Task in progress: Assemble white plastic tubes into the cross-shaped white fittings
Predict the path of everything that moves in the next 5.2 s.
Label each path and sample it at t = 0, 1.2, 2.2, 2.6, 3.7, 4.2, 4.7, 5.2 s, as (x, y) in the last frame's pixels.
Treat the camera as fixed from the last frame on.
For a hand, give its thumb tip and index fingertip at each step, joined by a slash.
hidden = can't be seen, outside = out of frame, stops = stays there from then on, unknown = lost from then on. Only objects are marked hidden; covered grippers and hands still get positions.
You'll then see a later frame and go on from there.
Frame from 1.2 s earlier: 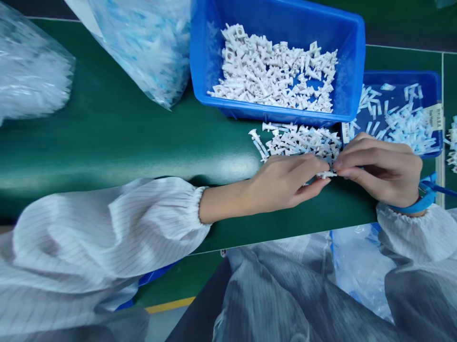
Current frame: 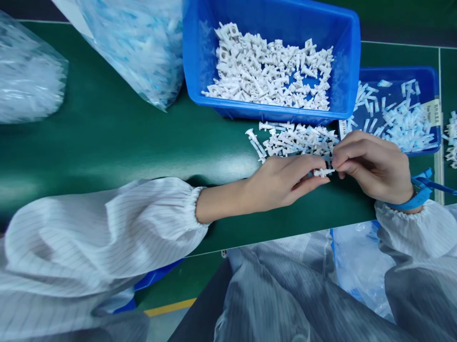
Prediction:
translucent white plastic tube: (334, 170) (331, 168) (326, 164) (330, 169) (330, 161) (330, 163) (331, 169) (330, 165)
left hand: (329, 184)/(324, 173) (326, 179)/(320, 173) (325, 177)/(315, 171) (327, 181)/(315, 176) (328, 175)/(317, 165) (329, 177)/(320, 170) (329, 184)/(321, 174) (328, 178)/(318, 171)
right hand: (338, 164)/(329, 171) (332, 163)/(325, 170) (329, 160)/(321, 166) (332, 166)/(325, 176) (335, 158)/(328, 158) (334, 161)/(327, 162) (332, 163)/(326, 171) (332, 164)/(326, 167)

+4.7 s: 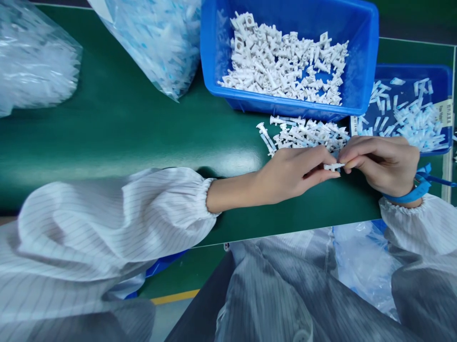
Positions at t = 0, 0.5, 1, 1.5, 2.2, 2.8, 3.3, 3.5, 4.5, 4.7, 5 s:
translucent white plastic tube: (343, 165) (343, 161) (339, 159) (334, 160) hidden hidden hidden hidden hidden hidden hidden
translucent white plastic tube: hidden hidden hidden hidden hidden hidden (367, 119) (367, 118) (351, 154) (361, 148) (357, 147)
left hand: (341, 180)/(332, 170) (339, 174)/(328, 167) (338, 171)/(328, 168) (344, 174)/(329, 168) (332, 134)/(325, 119) (302, 97)/(302, 95) (306, 67)/(306, 63) (324, 60)/(324, 42) (328, 184)/(332, 199) (338, 200)/(342, 201) (347, 187)/(351, 177)
right hand: (344, 159)/(338, 167) (344, 160)/(338, 162) (339, 159)/(332, 161) (339, 158)/(327, 165) (368, 131)/(365, 118) (360, 135)/(360, 128) (377, 121)/(368, 118) (379, 119)/(368, 116) (351, 158)/(352, 160) (351, 154)/(352, 158) (352, 150)/(353, 154)

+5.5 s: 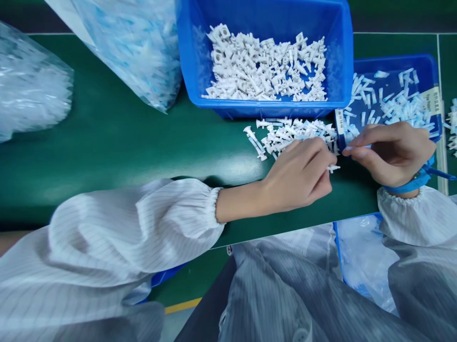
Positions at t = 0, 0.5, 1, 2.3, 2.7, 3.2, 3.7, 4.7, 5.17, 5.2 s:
white cross-shaped fitting: (333, 168) (325, 158) (325, 156) (328, 159) (328, 161) (328, 161) (329, 160) (320, 147) (315, 145) (315, 145)
translucent white plastic tube: (348, 148) (343, 157) (336, 155) hidden hidden hidden hidden (335, 146) (325, 147) (325, 147)
left hand: (327, 170)/(333, 168) (325, 162)/(330, 159) (330, 166)/(334, 158) (327, 162)/(332, 165) (327, 164)/(332, 164) (327, 162)/(331, 164) (325, 162)/(332, 162) (319, 149)/(324, 150) (319, 146)/(320, 148) (319, 145)/(320, 148)
right hand: (345, 152)/(347, 147) (333, 163)/(330, 158) (332, 160)/(332, 159) (334, 159)/(331, 164) (334, 161)/(332, 167) (334, 162)/(333, 169) (334, 158)/(332, 162) (327, 149)/(322, 149) (322, 148)/(320, 148) (321, 148)/(320, 149)

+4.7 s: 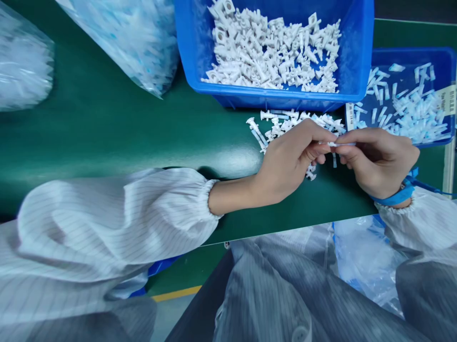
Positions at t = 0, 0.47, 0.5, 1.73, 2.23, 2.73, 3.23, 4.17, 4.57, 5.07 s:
translucent white plastic tube: (346, 144) (335, 145) (335, 145) (338, 135) hidden hidden hidden hidden hidden hidden
translucent white plastic tube: hidden hidden hidden hidden hidden (363, 108) (375, 113) (347, 159) (338, 163) (344, 149)
left hand: (331, 147)/(334, 148) (331, 143)/(330, 146) (331, 142)/(330, 145) (342, 143)/(337, 130) (317, 70)/(322, 77) (303, 91)/(291, 85) (349, 55)/(341, 54) (337, 169)/(330, 158) (338, 177)/(328, 161) (337, 165)/(333, 150)
right hand: (336, 147)/(331, 147) (331, 145)/(328, 146) (330, 146)/(328, 146) (333, 138)/(326, 137) (370, 112)/(372, 97) (363, 110)/(358, 108) (354, 131)/(362, 117) (338, 169)/(342, 168) (336, 167)/(337, 171) (340, 153)/(333, 154)

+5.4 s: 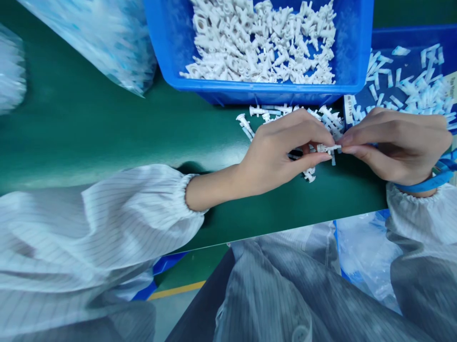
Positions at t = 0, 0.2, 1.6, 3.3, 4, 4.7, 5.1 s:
translucent white plastic tube: (341, 146) (339, 147) (330, 149) (350, 145) (342, 148) (337, 150) (334, 149)
left hand: (336, 159)/(331, 147) (336, 159)/(329, 149) (331, 151)/(321, 157) (338, 150)/(337, 146) (339, 152)/(337, 150) stops
right hand: (343, 150)/(339, 153) (342, 150)/(337, 153) (332, 152)/(323, 159) (337, 149)/(333, 149) (336, 153)/(337, 155) (334, 155)/(329, 156) (339, 149)/(327, 158)

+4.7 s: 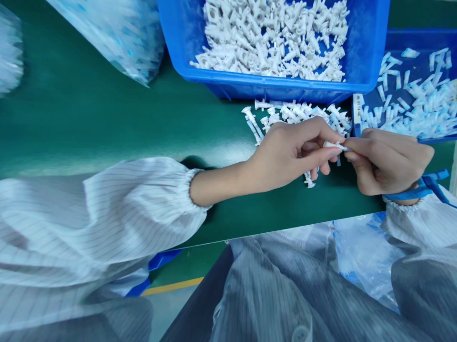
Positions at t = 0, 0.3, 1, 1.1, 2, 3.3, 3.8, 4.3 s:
left hand: (347, 154)/(346, 150) (347, 155)/(345, 153) (341, 144)/(338, 145) (341, 143)/(338, 144) (342, 146)/(335, 149) (333, 148)/(330, 148) (327, 112)/(338, 107) (276, 75)/(282, 63)
right hand: (342, 155)/(336, 155) (347, 149)/(334, 157) (346, 146)/(330, 150) (345, 146)/(329, 151) (343, 147)/(331, 156) (339, 150)/(333, 150) (367, 110)/(359, 106) (363, 112)/(362, 100)

